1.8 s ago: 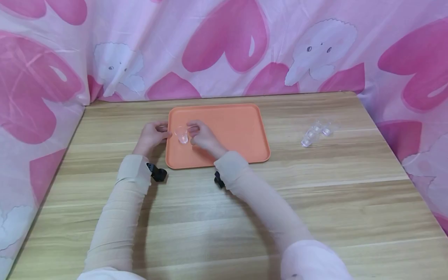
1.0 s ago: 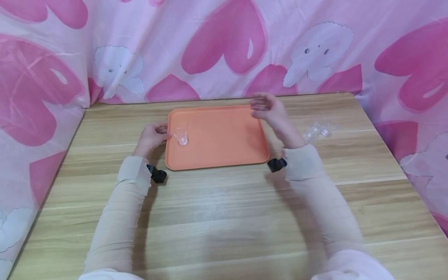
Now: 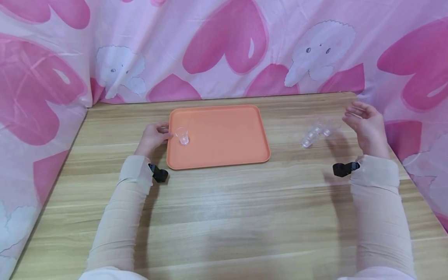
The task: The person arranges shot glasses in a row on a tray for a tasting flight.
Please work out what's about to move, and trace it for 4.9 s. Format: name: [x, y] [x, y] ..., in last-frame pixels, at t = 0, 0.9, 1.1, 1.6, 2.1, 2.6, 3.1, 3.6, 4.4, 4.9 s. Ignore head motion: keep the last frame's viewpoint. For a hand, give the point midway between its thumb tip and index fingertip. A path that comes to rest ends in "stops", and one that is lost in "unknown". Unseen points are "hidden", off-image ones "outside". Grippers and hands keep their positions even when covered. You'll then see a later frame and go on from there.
clear shot glass: [329, 130] [329, 130] [329, 130] [329, 129] [339, 125] [344, 112] [311, 101] [271, 106] [228, 120] [211, 129]
right hand: [350, 109] [337, 125] [334, 124] [334, 125] [348, 119] [353, 103] [318, 91] [274, 97] [226, 113] [208, 123]

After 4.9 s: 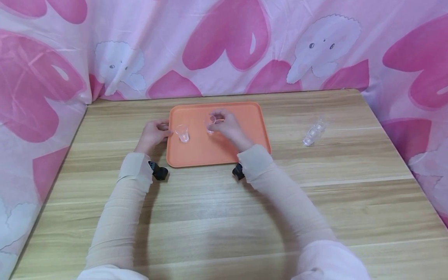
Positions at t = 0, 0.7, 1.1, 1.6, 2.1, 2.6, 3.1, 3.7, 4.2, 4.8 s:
clear shot glass: [211, 127] [198, 132] [195, 132] stops
right hand: [208, 121] [195, 128] [192, 129] [195, 129] [225, 115] [267, 103] [303, 103] [326, 118] [338, 121] [332, 121]

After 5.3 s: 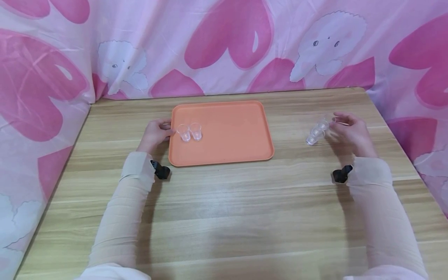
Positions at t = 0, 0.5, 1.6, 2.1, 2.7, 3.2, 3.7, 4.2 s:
clear shot glass: [325, 124] [324, 123] [335, 118] [326, 105] [275, 107] [248, 114] [229, 122] [216, 128]
right hand: [334, 117] [332, 117] [345, 111] [334, 97] [278, 98] [248, 106] [228, 115] [214, 122]

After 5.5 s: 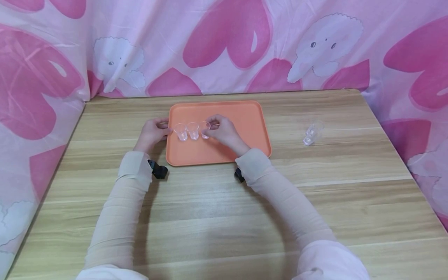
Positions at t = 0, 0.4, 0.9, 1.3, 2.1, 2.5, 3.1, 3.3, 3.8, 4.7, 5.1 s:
right hand: [204, 127] [204, 127] [215, 120] [239, 110] [310, 101] [328, 110] [326, 120] [325, 122] [323, 123] [320, 119] [318, 119]

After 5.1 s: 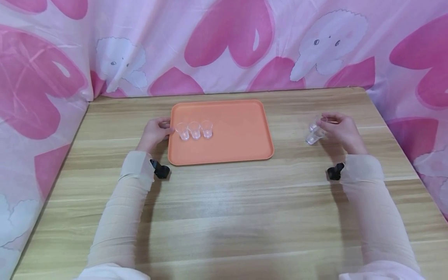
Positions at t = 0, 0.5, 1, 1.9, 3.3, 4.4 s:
clear shot glass: [316, 126] [323, 124] [331, 117] [283, 105] [222, 129] [218, 130]
right hand: [322, 118] [328, 117] [340, 110] [288, 94] [220, 122] [217, 125]

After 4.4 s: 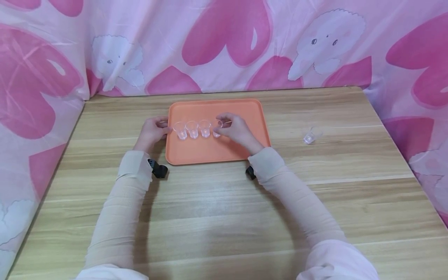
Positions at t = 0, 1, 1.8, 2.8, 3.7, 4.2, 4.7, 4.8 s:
clear shot glass: [311, 136] [311, 136] [311, 136] [312, 136] [305, 131] [292, 123] [264, 119] [257, 121]
right hand: [215, 124] [290, 104] [321, 122] [315, 132] [311, 124] [297, 115] [266, 112] [259, 113]

